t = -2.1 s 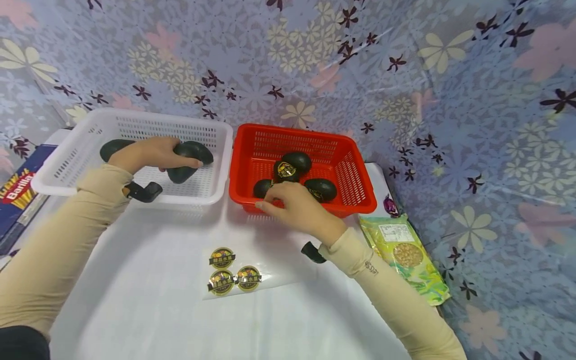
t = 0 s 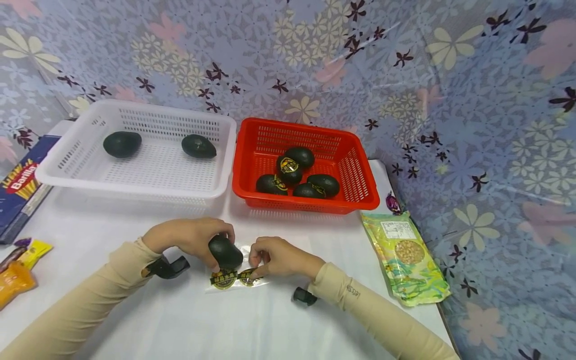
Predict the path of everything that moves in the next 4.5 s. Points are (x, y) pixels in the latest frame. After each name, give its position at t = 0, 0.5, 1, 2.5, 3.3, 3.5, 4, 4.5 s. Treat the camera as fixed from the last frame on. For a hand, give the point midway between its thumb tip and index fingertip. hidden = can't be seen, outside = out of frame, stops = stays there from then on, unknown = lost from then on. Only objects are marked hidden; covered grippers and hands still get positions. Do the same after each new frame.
dark green avocado: (225, 252) (225, 250) (226, 226) (247, 195) stops
round black and gold sticker: (248, 276) (251, 270) (256, 256) (257, 200) (256, 202) (254, 203) (250, 199) (247, 197)
left hand: (233, 257) (232, 254) (242, 226) (261, 199) (264, 198) (263, 193) (258, 188) (256, 185)
right hand: (262, 271) (267, 267) (268, 252) (268, 194) (266, 196) (267, 196) (273, 195) (274, 194)

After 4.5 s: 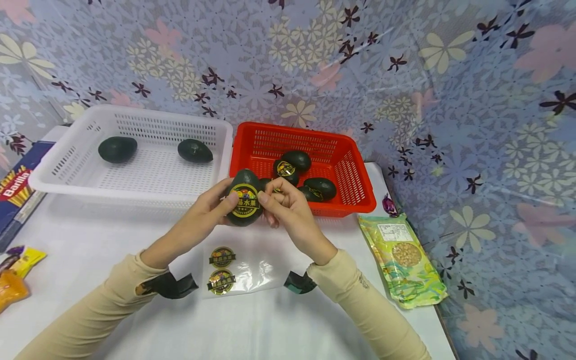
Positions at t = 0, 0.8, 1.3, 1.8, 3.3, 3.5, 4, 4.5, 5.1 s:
dark green avocado: (244, 197) (242, 192) (253, 188) (302, 156) (323, 164) (321, 168) stops
dark green avocado: (194, 151) (194, 151) (194, 151) (194, 151) (197, 151) (198, 152) (195, 158) (204, 156) (205, 198)
round black and gold sticker: (244, 201) (242, 196) (254, 194) (300, 161) (318, 163) stops
left hand: (253, 189) (247, 178) (256, 176) (221, 135) (205, 151) (205, 154) (205, 160) (213, 154) (217, 198)
right hand: (270, 198) (267, 194) (261, 191) (310, 159) (331, 167) (330, 170) (327, 149) (289, 188) (245, 255)

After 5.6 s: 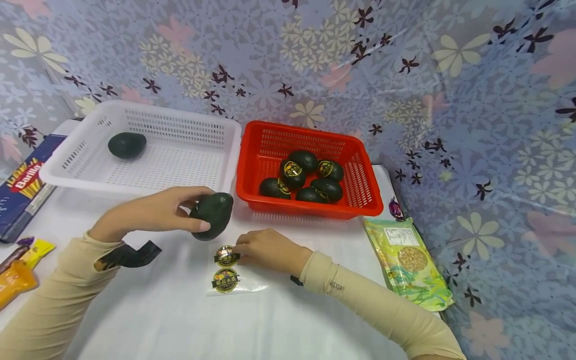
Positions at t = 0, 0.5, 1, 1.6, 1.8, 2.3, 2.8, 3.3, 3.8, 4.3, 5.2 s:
dark green avocado: (212, 215) (209, 259) (212, 281) (212, 285) (211, 287) (211, 287) (212, 267) (230, 226) (234, 224) (233, 224) (232, 216)
round black and gold sticker: (227, 256) (230, 257) (227, 252) (228, 255) (226, 249) (230, 237) (242, 215) (247, 212) (245, 215) (245, 217) (236, 214)
left hand: (223, 217) (219, 260) (222, 281) (223, 286) (222, 288) (223, 289) (226, 265) (243, 220) (248, 212) stops
right hand: (244, 256) (250, 252) (252, 250) (253, 251) (253, 247) (253, 239) (263, 220) (273, 217) (271, 224) (267, 225) (257, 235)

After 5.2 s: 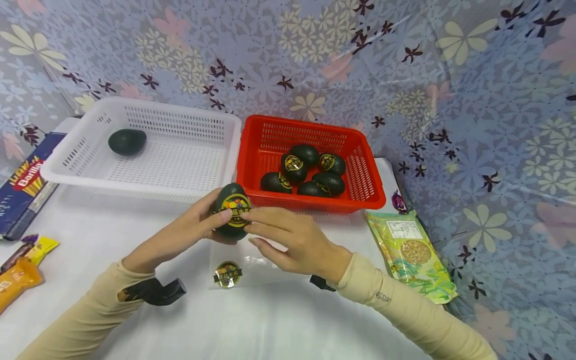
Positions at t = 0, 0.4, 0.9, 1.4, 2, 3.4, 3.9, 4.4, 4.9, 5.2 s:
dark green avocado: (231, 212) (239, 220) (240, 222) (240, 221) (244, 202) (281, 140) (266, 151) (275, 165) stops
dark green avocado: (127, 142) (127, 142) (127, 142) (127, 142) (127, 142) (127, 142) (139, 149) (149, 156) (193, 142) (211, 134)
round black and gold sticker: (236, 210) (242, 224) (247, 225) (243, 221) (244, 202) (277, 133) (276, 144) (274, 155) stops
left hand: (248, 204) (258, 208) (258, 207) (256, 204) (253, 178) (144, 114) unknown
right hand: (256, 231) (262, 223) (259, 228) (261, 222) (254, 200) (287, 136) (286, 144) (280, 144) (269, 156) (263, 171)

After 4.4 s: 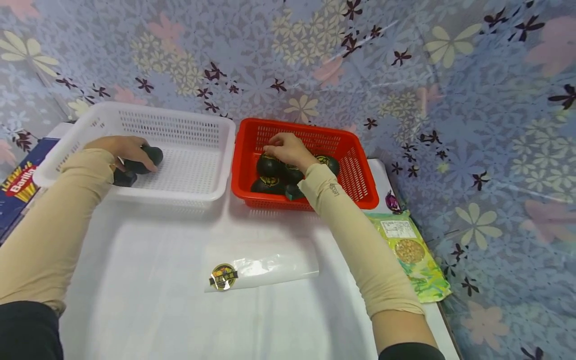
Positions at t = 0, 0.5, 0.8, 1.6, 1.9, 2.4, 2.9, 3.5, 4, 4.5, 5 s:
dark green avocado: (143, 159) (187, 145) (203, 137) (219, 247) (216, 251) (210, 244) (208, 246) (205, 247) (206, 243) (216, 235) (235, 220)
round black and gold sticker: (223, 277) (223, 277) (223, 277) (223, 277) (223, 277) (221, 277) (217, 273) (224, 269) (240, 251) (252, 228) (265, 217)
left hand: (161, 158) (200, 145) (217, 142) (231, 256) (228, 260) (224, 254) (224, 254) (219, 255) (223, 250) (235, 239) (252, 220)
right hand: (274, 146) (263, 158) (257, 173) (243, 272) (236, 277) (234, 284) (232, 275) (241, 267) (258, 247) (271, 223) (278, 203)

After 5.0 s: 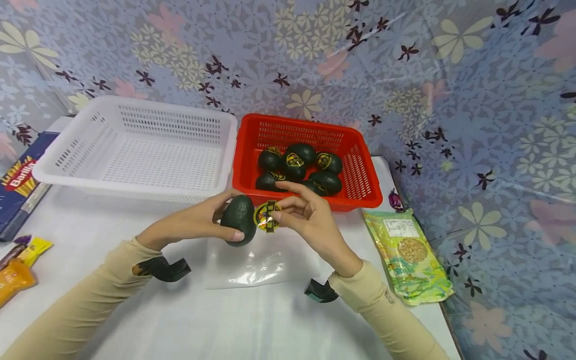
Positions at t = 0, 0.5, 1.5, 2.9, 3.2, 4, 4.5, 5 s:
dark green avocado: (239, 220) (242, 210) (246, 201) (246, 205) stops
round black and gold sticker: (267, 216) (267, 205) (252, 203) (251, 209) (252, 214) (250, 210) (253, 206) (252, 213)
left hand: (255, 218) (258, 210) (257, 201) (263, 199) (266, 197) (266, 190) (263, 185) (271, 205)
right hand: (281, 202) (284, 197) (274, 205) (272, 210) (270, 206) (268, 207) (276, 202) (272, 212)

